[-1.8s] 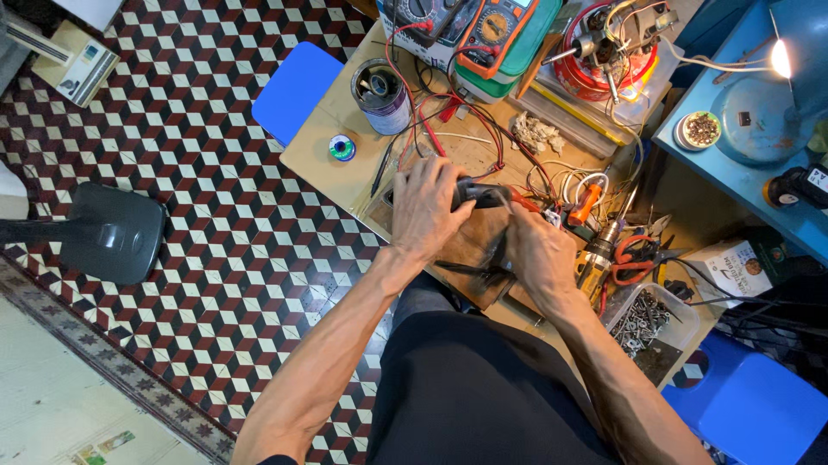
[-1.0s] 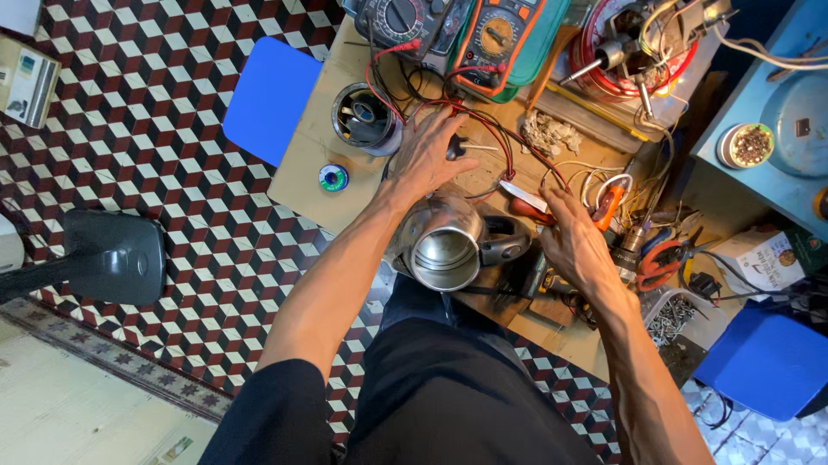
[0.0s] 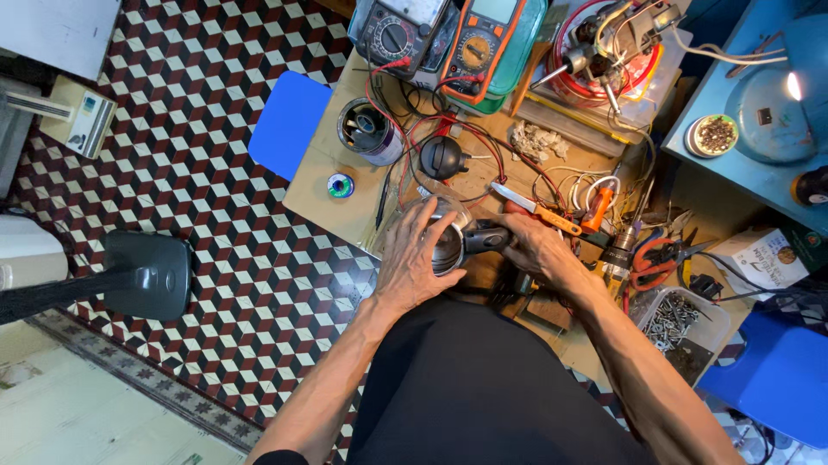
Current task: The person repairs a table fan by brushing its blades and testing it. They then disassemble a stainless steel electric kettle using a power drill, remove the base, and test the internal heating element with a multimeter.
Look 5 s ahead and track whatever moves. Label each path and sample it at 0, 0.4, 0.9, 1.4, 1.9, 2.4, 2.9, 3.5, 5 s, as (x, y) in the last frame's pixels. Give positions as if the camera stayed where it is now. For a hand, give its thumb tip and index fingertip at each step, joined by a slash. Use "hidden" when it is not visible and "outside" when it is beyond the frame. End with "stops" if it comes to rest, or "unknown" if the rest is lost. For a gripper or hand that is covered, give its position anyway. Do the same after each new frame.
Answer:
stainless steel electric kettle: (442, 238) (473, 199) (457, 221) (458, 227) (471, 222) (478, 218) (478, 222) (478, 225) (472, 216)
yellow and black cordless drill: (613, 265) (613, 265) (613, 265) (600, 293) (672, 352) (678, 333) (649, 329) (590, 279) (623, 266)
curved black kettle handle cover: (488, 238) (482, 258) (467, 252) (453, 225) (464, 225) (467, 220) (465, 222) (464, 230) (450, 211)
left hand: (461, 270)/(449, 209) (460, 249)/(450, 232) (464, 226)/(464, 222) (458, 223)/(465, 221) (476, 220)/(479, 216) (489, 219)/(493, 212) (492, 224)/(498, 216) (489, 232)/(496, 224) (526, 242)/(526, 225)
right hand: (497, 249)/(492, 218) (466, 185)/(465, 197) (567, 275)/(546, 283) (561, 271)/(553, 282) (620, 360)/(623, 361) (630, 338)/(638, 328) (602, 341)/(617, 314) (589, 305)/(589, 246) (586, 293)/(596, 254)

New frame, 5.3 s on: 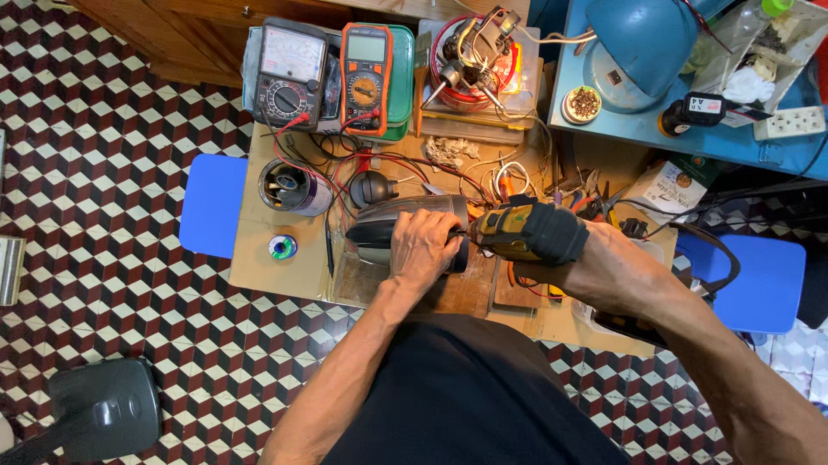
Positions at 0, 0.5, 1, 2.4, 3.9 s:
stainless steel electric kettle: (404, 230) (406, 230) (414, 233) (409, 248) (379, 239)
yellow and black cordless drill: (533, 235) (595, 260) (610, 289) (544, 261) (559, 250)
curved black kettle handle cover: (380, 232) (378, 232) (401, 234) (391, 254) (351, 226)
left hand: (460, 239)/(455, 227) (459, 235)/(456, 229) (444, 249)/(442, 222) (431, 245)/(422, 230) (358, 238)/(338, 216)
right hand: (516, 277)/(508, 233) (557, 290)/(563, 266) (575, 301)/(576, 303) (518, 274)/(526, 268) (545, 259)/(541, 257)

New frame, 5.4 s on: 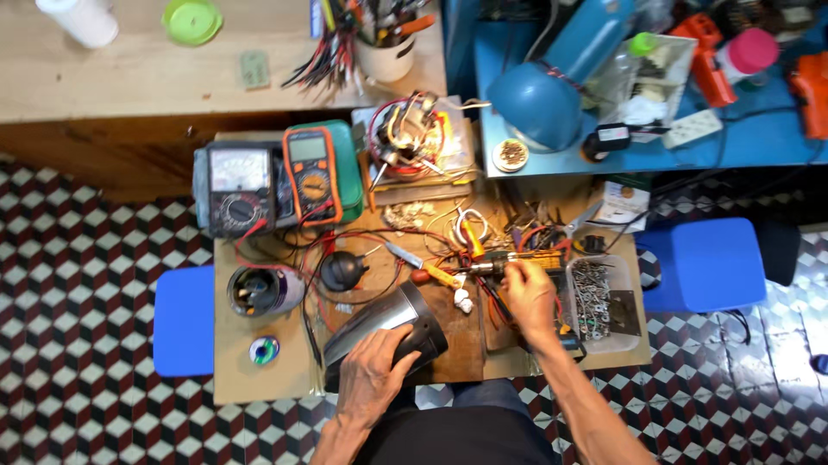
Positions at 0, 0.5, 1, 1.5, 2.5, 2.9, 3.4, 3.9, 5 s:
stainless steel electric kettle: (386, 333) (396, 329) (401, 325) (384, 328) (421, 302) (413, 299) (420, 304) (421, 311) (424, 313)
curved black kettle handle cover: (404, 346) (404, 334) (406, 328) (332, 325) (302, 340) stops
left hand: (415, 355)/(405, 327) (412, 346)/(396, 321) (411, 339)/(395, 316) (339, 337)/(318, 320) (400, 288)/(374, 266) (389, 280)/(374, 267) (404, 294)/(392, 277) (403, 290)/(388, 280) (420, 294)/(393, 278)
right hand: (510, 269)/(508, 268) (527, 150)/(527, 152) (534, 188)/(525, 186) (417, 323)/(403, 288) (456, 317)/(465, 298) (445, 333)/(457, 316) (453, 344)/(467, 323) (457, 349)/(469, 325) (461, 349)/(473, 327)

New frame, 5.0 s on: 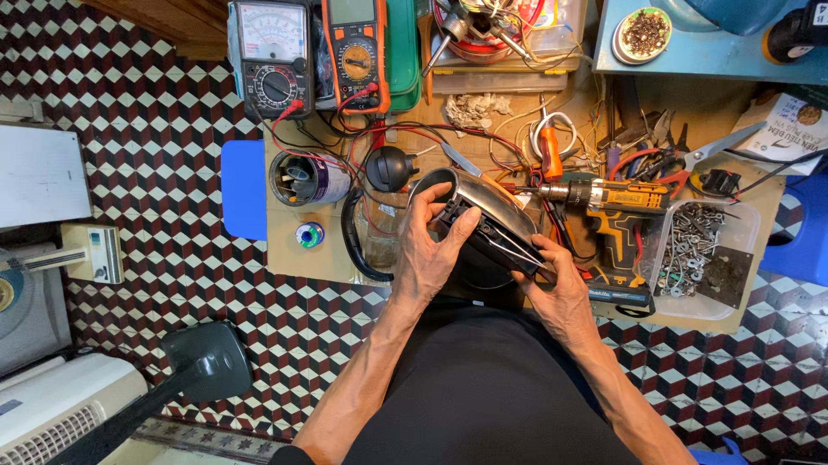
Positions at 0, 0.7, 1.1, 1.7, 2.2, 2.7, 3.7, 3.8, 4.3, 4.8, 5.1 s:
stainless steel electric kettle: (479, 232) (488, 208) (493, 203) (495, 212) (436, 222) (418, 217) (407, 215) (407, 215) (407, 215) (407, 215) (418, 198)
red multimeter probe with lead: hidden hidden hidden hidden hidden hidden (305, 83) (302, 83) (328, 114) (349, 153) (348, 155)
left hand: (474, 214)/(448, 186) (461, 169)/(454, 152) (466, 164)/(456, 149) (461, 170)/(452, 159) (429, 244)/(417, 227) (469, 224)/(458, 199) (305, 98)/(306, 108) (304, 95)/(313, 101) (300, 102)/(312, 104) (388, 169)/(395, 162) (364, 158)/(382, 155)
right hand: (514, 276)/(534, 255) (495, 272)/(518, 253) (500, 268)/(525, 247) (501, 272)/(521, 246) (492, 247)/(483, 218) (510, 196)/(514, 161) (589, 212)/(598, 188) (562, 196)/(568, 169) (340, 165)/(341, 118) (331, 132)/(331, 137) (450, 165)/(456, 124)

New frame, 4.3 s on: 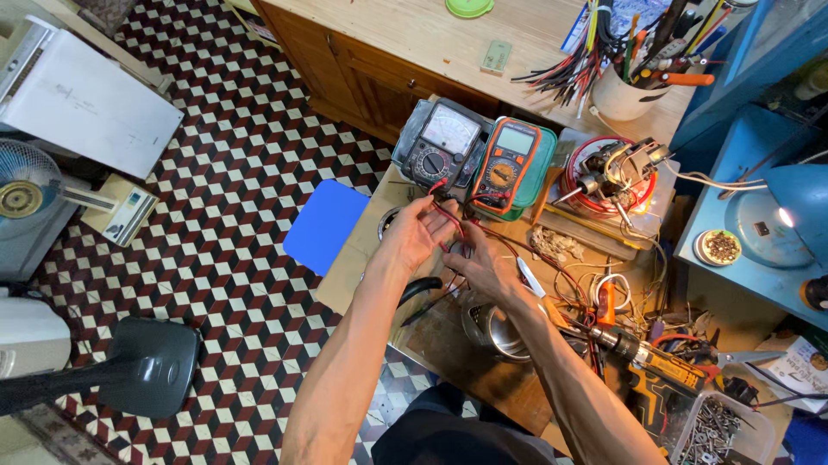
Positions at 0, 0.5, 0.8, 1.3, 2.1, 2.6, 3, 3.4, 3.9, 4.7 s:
stainless steel electric kettle: (498, 325) (498, 325) (506, 313) (541, 395) (530, 381) stops
red multimeter probe with lead: (448, 216) (451, 251) (442, 250) (511, 242) (512, 202) (563, 232) outside outside outside (608, 434)
black multimeter probe with lead: hidden hidden hidden hidden (527, 204) (537, 185) (769, 406) outside outside (485, 289)
left hand: (428, 198)/(434, 202) (470, 276)/(474, 272) (456, 259)/(467, 262) (490, 211)/(510, 221) (439, 147)/(459, 149) (424, 130)/(442, 126) (422, 158)/(438, 160) (470, 172)/(486, 182) outside/(686, 425) (508, 308)/(512, 303)
right hand: (445, 257)/(458, 223) (459, 233)/(450, 235) (533, 297)/(544, 268) (587, 383)/(566, 344) (558, 252)/(556, 245) (632, 243)/(646, 229) outside outside outside/(780, 392) (627, 413)/(609, 408)

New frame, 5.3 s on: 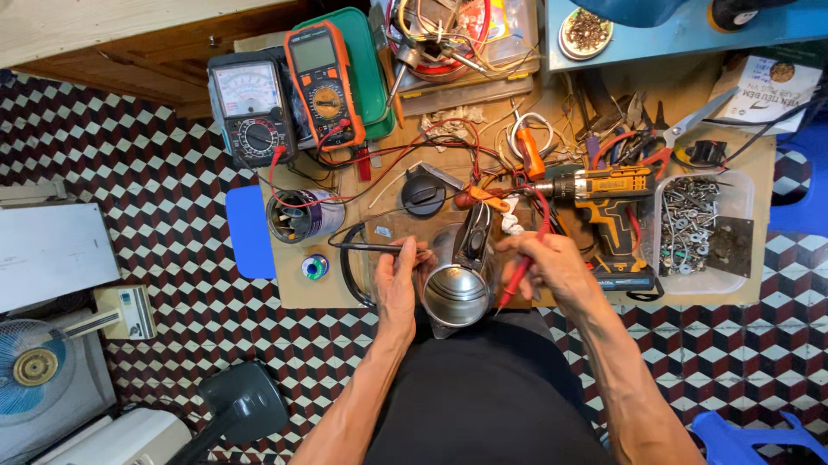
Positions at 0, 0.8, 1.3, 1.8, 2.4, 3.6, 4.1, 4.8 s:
red multimeter probe with lead: (520, 271) (543, 284) (536, 262) (541, 267) (547, 271) (543, 216) (547, 227) (552, 257)
black multimeter probe with lead: (378, 247) (403, 250) (404, 235) (406, 241) (411, 245) (415, 207) (422, 214) (411, 230)
left hand: (407, 245)/(417, 243) (435, 261)/(440, 253) (427, 240)/(436, 238) (438, 246)/(449, 246) (444, 249)/(453, 247) (446, 211)/(451, 211) (446, 214)/(452, 216) (435, 233)/(445, 230)
right hand: (519, 237)/(502, 244) (520, 280)/(538, 271) (511, 261)/(521, 254) (512, 268)/(525, 258) (514, 270)/(527, 261) (515, 212)/(522, 205) (525, 220)/(528, 219) (530, 251)/(531, 247)

